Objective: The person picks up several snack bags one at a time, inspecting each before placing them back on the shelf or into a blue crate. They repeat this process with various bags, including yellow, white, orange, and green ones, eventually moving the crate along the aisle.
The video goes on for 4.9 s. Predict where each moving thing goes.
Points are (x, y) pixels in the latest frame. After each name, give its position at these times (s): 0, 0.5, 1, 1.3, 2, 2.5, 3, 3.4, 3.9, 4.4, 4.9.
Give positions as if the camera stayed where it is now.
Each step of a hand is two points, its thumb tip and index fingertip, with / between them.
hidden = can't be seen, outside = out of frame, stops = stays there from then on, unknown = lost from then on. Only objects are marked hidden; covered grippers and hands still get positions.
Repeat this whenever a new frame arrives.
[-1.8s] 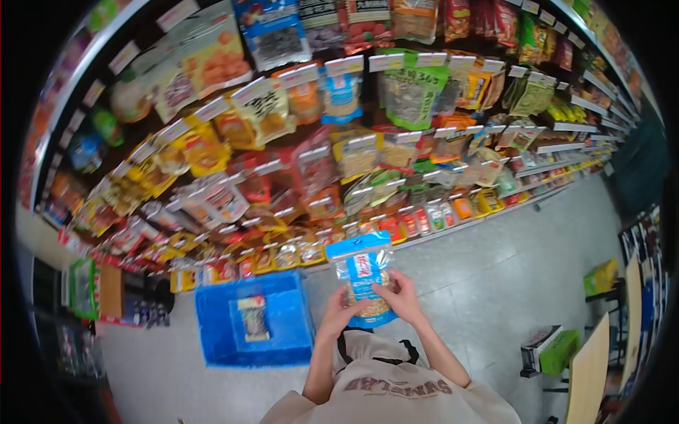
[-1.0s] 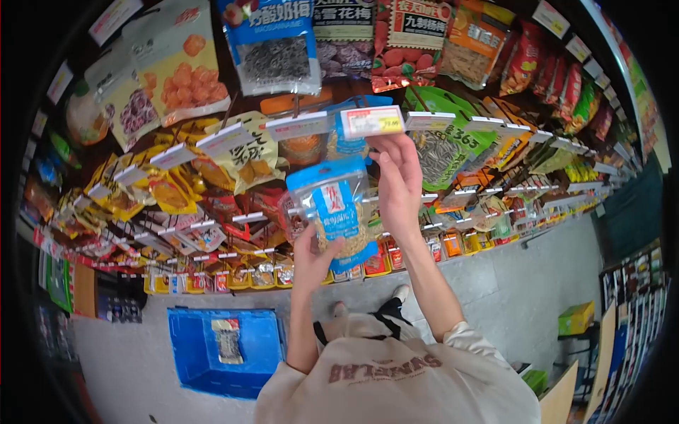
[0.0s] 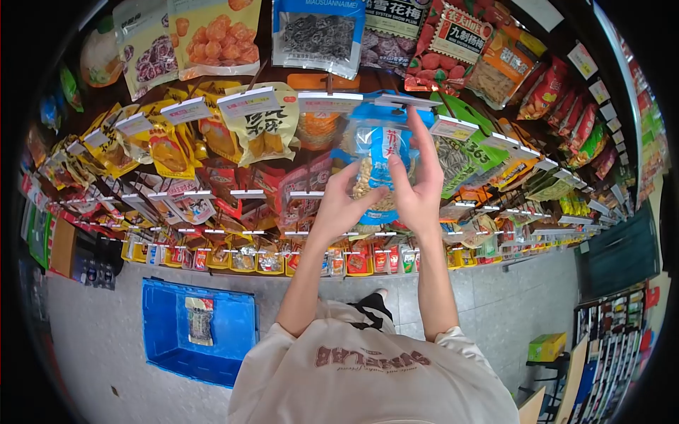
blue and clear seed bag: (380, 161) (379, 160) (377, 146) (377, 141) (375, 137) (368, 134) stops
left hand: (386, 189)/(380, 162) (389, 186)/(382, 164) (371, 172)/(365, 152) (370, 165)/(367, 145) (372, 162)/(356, 142) (317, 249)/(298, 237) (277, 413)/(274, 414) (252, 418)/(250, 418) (214, 374)/(211, 373) (206, 338)/(207, 344) (205, 345)/(210, 344)
right hand: (395, 157)/(413, 115) (405, 160)/(414, 122) (393, 161)/(401, 133) (395, 154)/(410, 129) (386, 151)/(391, 141) (402, 197)/(408, 185) (336, 326)/(335, 325) (286, 362)/(287, 361) (233, 365)/(236, 363) (212, 318)/(219, 320) (197, 319)/(199, 321)

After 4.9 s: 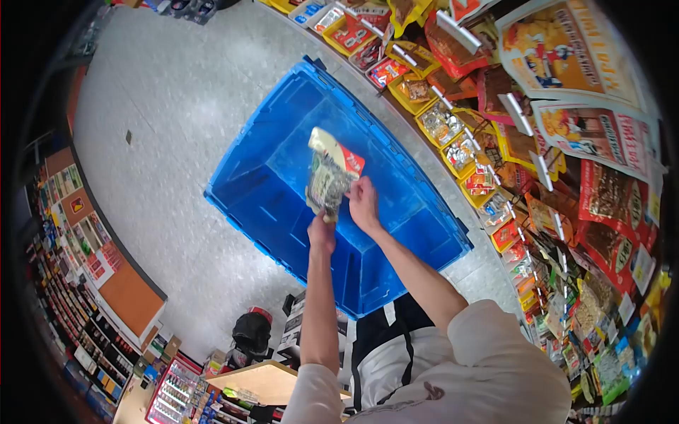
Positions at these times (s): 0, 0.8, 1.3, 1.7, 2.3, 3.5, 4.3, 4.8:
cream sunflower seed bag with red corner: (332, 175) (398, 419) outside (576, 379) (601, 378) (607, 390) (607, 387) (607, 384)
left hand: (322, 208)/(328, 206) outside/(388, 417) outside (555, 398)/(568, 387) (584, 395)/(597, 385) (592, 393)/(605, 383) (594, 388)/(607, 378) (595, 388)/(609, 374)
right hand: (351, 183)/(352, 186) (447, 422)/(444, 416) outside unknown

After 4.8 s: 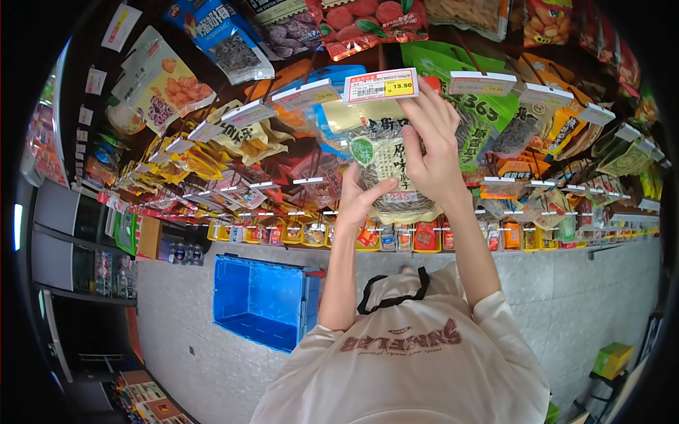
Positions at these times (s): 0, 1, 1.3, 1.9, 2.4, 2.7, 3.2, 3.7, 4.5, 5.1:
blue and clear seed bag: (331, 111) (331, 111) (331, 111) (331, 111) (331, 111) (331, 111) (331, 111) (332, 118) (309, 130) (311, 147)
cream sunflower seed bag with red corner: (388, 151) (392, 145) (390, 137) (394, 125) (394, 117) (393, 116) (396, 115) (402, 109) stops
left hand: (396, 181)/(384, 154) (394, 175)/(382, 142) (393, 165)/(382, 137) (395, 149)/(382, 127) (398, 141)/(385, 123) (397, 140)/(383, 127) (355, 146)/(338, 151) (342, 128)/(320, 119) (309, 146)/(291, 136) (312, 155)/(299, 141)
right hand: (412, 128)/(397, 97) (416, 120)/(402, 81) (416, 125)/(411, 88) (415, 139)/(440, 106) (417, 129)/(443, 98) stops

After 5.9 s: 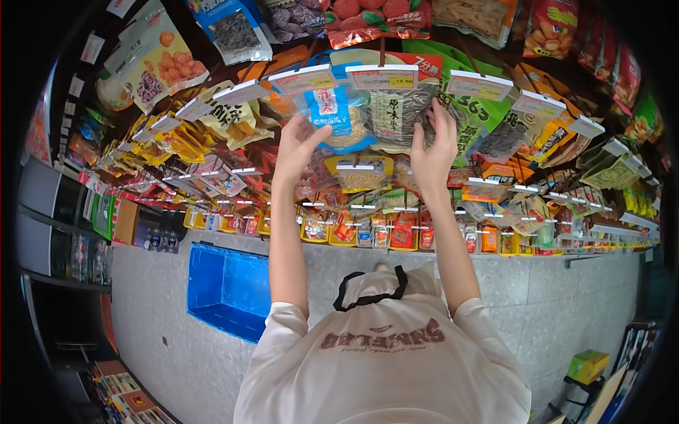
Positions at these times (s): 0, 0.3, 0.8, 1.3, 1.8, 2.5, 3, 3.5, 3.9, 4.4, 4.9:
left hand: (331, 127)/(326, 113) (328, 125)/(322, 112) (325, 125)/(320, 118) (321, 122)/(318, 116) (316, 132)/(299, 116) (272, 276)/(271, 273) (241, 336)/(238, 333) (233, 368)/(230, 364) (220, 381)/(217, 378) (193, 363)/(193, 362) (187, 355)/(187, 353)
right hand: (422, 125)/(435, 100) (431, 139)/(440, 121) (474, 132)/(490, 128) (487, 127)/(488, 125) (485, 142)/(491, 141) (427, 270)/(438, 264) (354, 364)/(363, 353) (344, 374)/(354, 364) (316, 381)/(323, 371) (276, 369)/(283, 360) (257, 361)/(267, 354)

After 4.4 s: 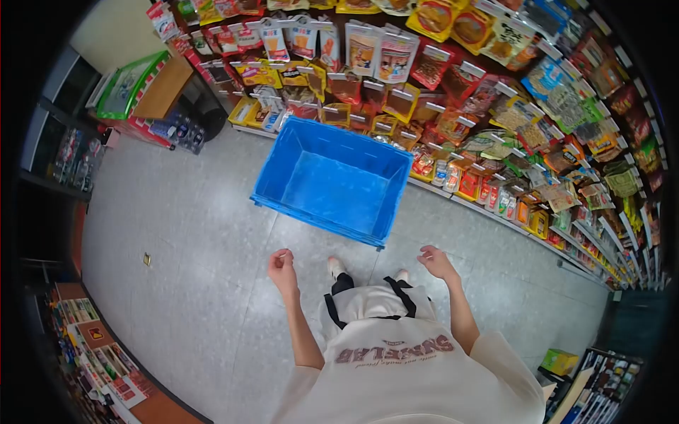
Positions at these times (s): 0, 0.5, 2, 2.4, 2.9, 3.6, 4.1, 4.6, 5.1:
blue plastic crate: (333, 181) (333, 181) (333, 181) (333, 181) (333, 181) (331, 180) (325, 178) (322, 179) (303, 168)
left hand: (289, 255)/(288, 254) (262, 248)/(261, 246) (195, 253)/(196, 257) (179, 234)/(178, 238) (164, 208)/(164, 211) (180, 161)/(181, 164) (282, 167)/(281, 172) (285, 177)/(286, 184) (279, 164)/(281, 172)
right hand: (419, 259)/(423, 251) (396, 250)/(403, 244) (291, 240)/(301, 245) (266, 220)/(274, 228) (239, 206)/(242, 213) (276, 208)/(280, 227) (272, 204)/(274, 212) (270, 202)/(271, 209) (250, 193)/(252, 199)

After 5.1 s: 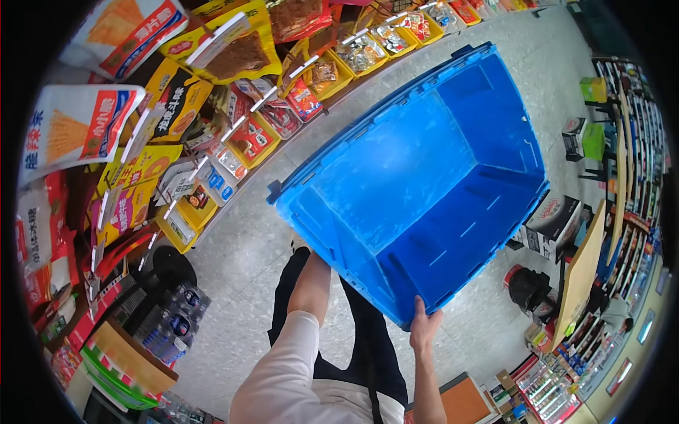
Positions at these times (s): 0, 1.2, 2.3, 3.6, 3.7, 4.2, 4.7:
blue plastic crate: (412, 185) (353, 245) (324, 268) (340, 260) stops
left hand: (335, 211)/(346, 213) (250, 291)/(269, 276) (255, 326)/(236, 309) (224, 397)/(220, 394) (217, 397)/(212, 394) (216, 392)/(216, 391) (257, 408)/(254, 409)
right hand: (418, 297)/(421, 294) (363, 338)/(364, 329) (372, 327)/(371, 324) (392, 370)/(394, 366) (379, 374)/(382, 368) (364, 398)/(365, 392) (395, 381)/(391, 372)

